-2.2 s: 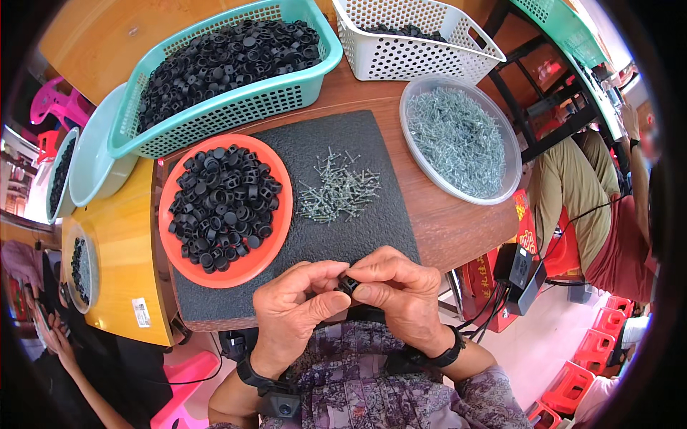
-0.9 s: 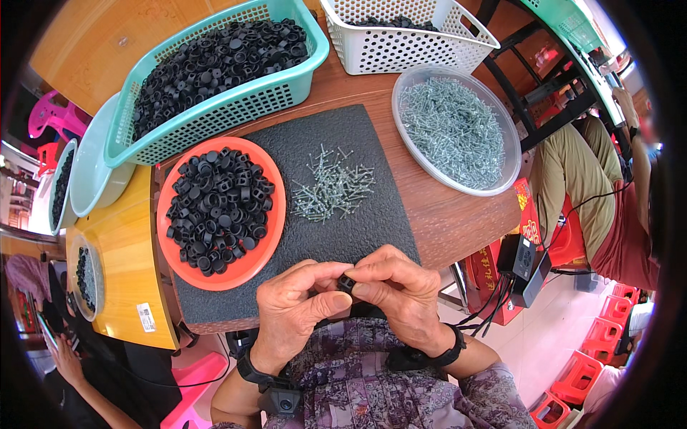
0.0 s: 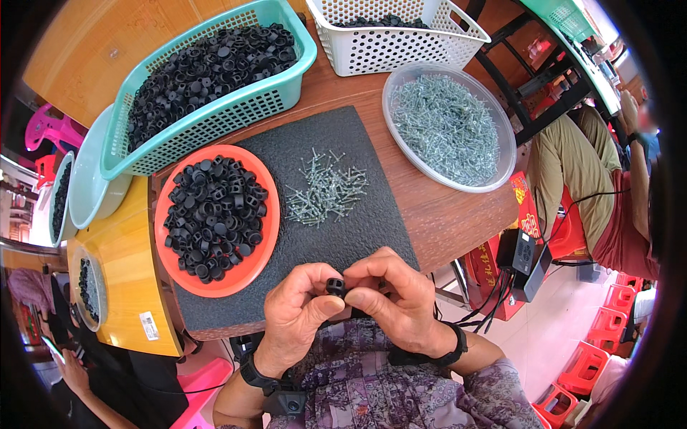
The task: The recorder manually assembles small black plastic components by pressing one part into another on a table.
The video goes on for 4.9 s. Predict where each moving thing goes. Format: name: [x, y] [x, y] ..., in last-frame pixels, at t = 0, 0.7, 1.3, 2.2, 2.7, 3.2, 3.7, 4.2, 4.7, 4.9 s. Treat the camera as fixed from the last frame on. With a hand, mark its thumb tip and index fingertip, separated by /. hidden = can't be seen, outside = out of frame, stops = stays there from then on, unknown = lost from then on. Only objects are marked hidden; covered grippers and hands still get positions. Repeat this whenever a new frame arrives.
black plastic assembly: [336, 287] [332, 289] [335, 286] [401, 19] hidden hidden hidden hidden hidden hidden
left hand: [342, 301]/[336, 277] [335, 300]/[330, 282] [345, 294]/[332, 279] [200, 263]/[193, 252] [213, 266]/[210, 252] [196, 271]/[192, 257] [219, 276]/[215, 262] [239, 280]/[225, 269] [304, 293]/[280, 266] [310, 290]/[288, 269]
right hand: [349, 297]/[352, 277] [332, 317]/[340, 278] [335, 310]/[345, 274] [408, 32]/[412, 18] [386, 162]/[381, 149] [381, 229]/[371, 221] [377, 246]/[368, 240] [359, 266]/[352, 256] [312, 288]/[309, 272] [318, 289]/[315, 275]

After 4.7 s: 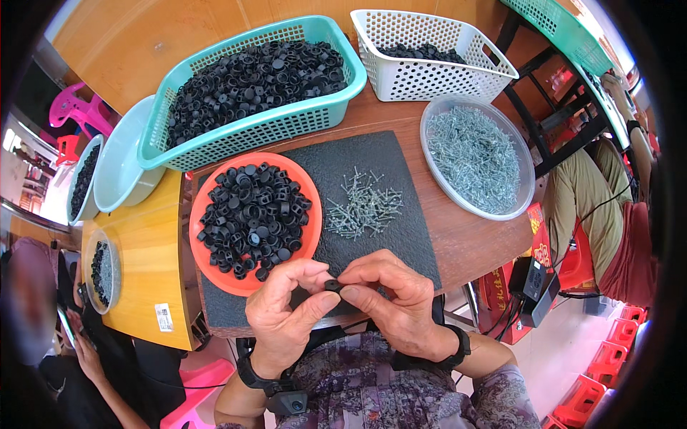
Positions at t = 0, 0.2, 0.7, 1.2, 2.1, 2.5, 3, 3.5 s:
round black plastic cap: [333, 285] [340, 289] [354, 286] [355, 286] [353, 288] [355, 285] stops
small metal nail: hidden hidden hidden hidden hidden [387, 262] [373, 276] [373, 281]
left hand: [339, 298]/[319, 272] [344, 296]/[326, 274] [358, 295]/[348, 275] [357, 292]/[349, 279] [361, 296]/[351, 281] [361, 296]/[349, 279] [361, 283]/[353, 272] [357, 287]/[350, 273]
right hand: [347, 294]/[347, 279] [352, 296]/[352, 282] [366, 286]/[362, 281] [398, 243]/[398, 233] [403, 245]/[406, 241] [403, 265]/[405, 261] [385, 280]/[380, 262] [380, 287]/[379, 272]

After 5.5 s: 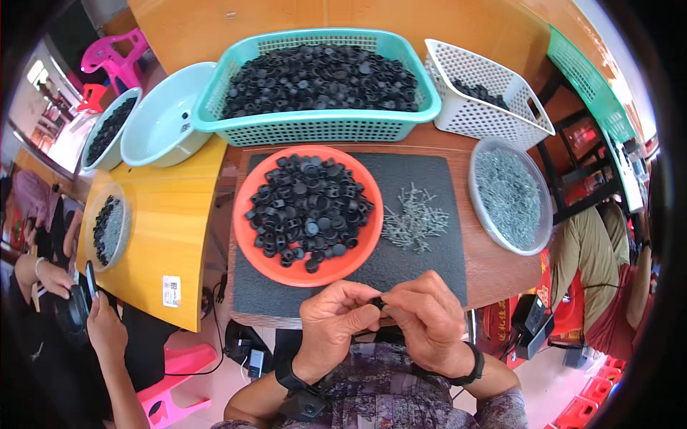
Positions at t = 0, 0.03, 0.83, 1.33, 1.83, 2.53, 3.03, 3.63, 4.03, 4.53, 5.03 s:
round black plastic cap: [377, 302] [374, 302] [292, 295] [344, 290] [388, 287] [412, 296] [415, 296] [408, 297] hidden hidden hidden
small metal nail: hidden hidden [299, 293] [352, 289] [395, 285] [421, 296] hidden hidden hidden hidden hidden
black plastic socket piece: hidden hidden [319, 269] [374, 277] [402, 293] [429, 289] [424, 292] [416, 296] stops
left hand: [375, 308]/[374, 295] [371, 308]/[369, 295] [284, 301]/[286, 290] [338, 298]/[339, 283] [386, 294]/[382, 281] [416, 303]/[405, 286] [417, 304]/[412, 289] [412, 305]/[406, 289] [417, 309]/[412, 280] [419, 313]/[414, 286] [423, 314]/[416, 288]
right hand: [387, 307]/[392, 293] [386, 306]/[389, 290] [336, 273]/[320, 261] [373, 295]/[366, 268] [402, 305]/[405, 283] [440, 295]/[425, 278] [436, 299]/[423, 279] [421, 303]/[419, 281] [421, 303]/[424, 290] stops

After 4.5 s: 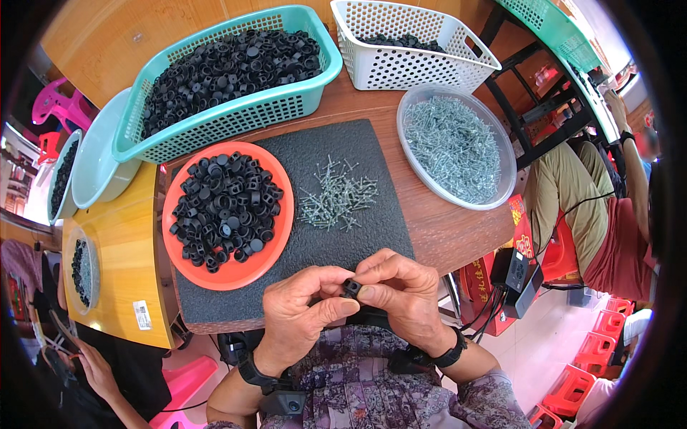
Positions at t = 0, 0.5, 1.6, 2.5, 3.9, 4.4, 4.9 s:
black plastic socket piece: [351, 287] [351, 288] [350, 291] [342, 301] hidden hidden hidden
left hand: [357, 304]/[348, 275] [362, 305]/[350, 277] [359, 303]/[351, 282] [359, 316]/[336, 287] [220, 260]/[212, 249] [232, 263]/[236, 249] [236, 244]/[230, 216]
right hand: [360, 292]/[360, 281] [361, 291]/[360, 281] [358, 294]/[360, 289] [341, 333]/[351, 283] [449, 50]/[451, 31] [421, 172]/[416, 161] [417, 208]/[409, 196]

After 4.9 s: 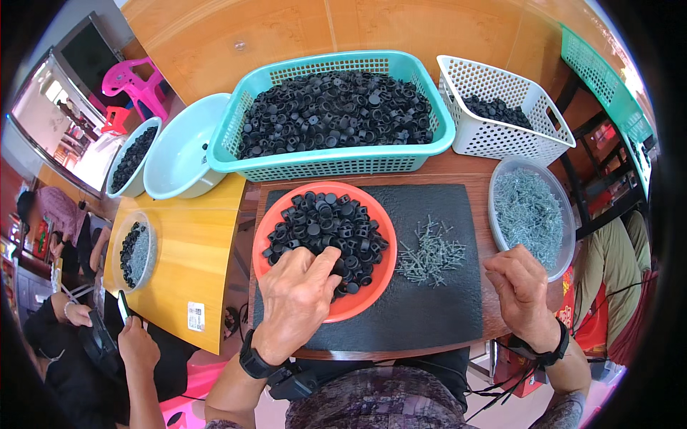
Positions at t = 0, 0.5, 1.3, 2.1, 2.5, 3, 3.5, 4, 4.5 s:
round black plastic cap: hidden hidden hidden hidden [372, 307] [414, 329] [413, 327] stops
left hand: [331, 280]/[335, 255] [339, 277]/[339, 255] [350, 282]/[345, 266] [342, 293]/[338, 275] [364, 316]/[356, 299] [414, 338]/[407, 320] [411, 328]/[407, 315] [412, 323]/[414, 318] [402, 319]/[407, 315]
right hand: [495, 276]/[493, 265] [486, 286]/[486, 275] [566, 149]/[540, 160] outside outside [419, 344]/[426, 322] [412, 337]/[419, 316] [422, 333]/[425, 317] [428, 328]/[433, 314]

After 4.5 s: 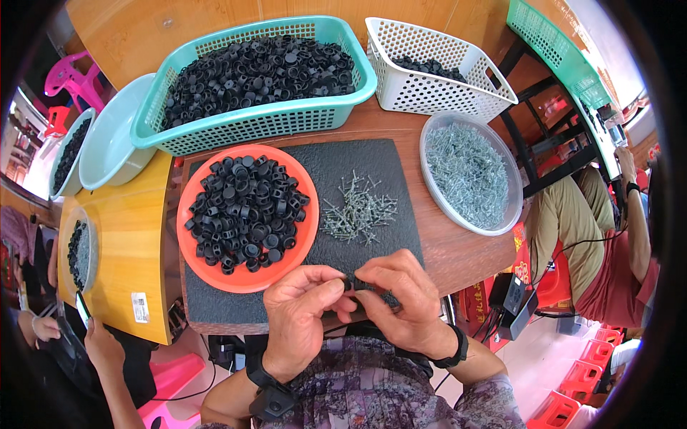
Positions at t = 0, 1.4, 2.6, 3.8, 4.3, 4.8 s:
round black plastic cap: [347, 284] [355, 293] [354, 291] [348, 299] [348, 295] [352, 292]
left hand: [335, 281]/[341, 276] [349, 298]/[350, 283] [354, 300]/[341, 279] [346, 302]/[345, 290] [348, 300]/[345, 288] [349, 293]/[346, 283]
right hand: [366, 289]/[367, 272] [370, 310]/[367, 294] [364, 299]/[365, 286] [386, 248]/[389, 246] [393, 245]/[390, 234] [389, 264]/[384, 247]

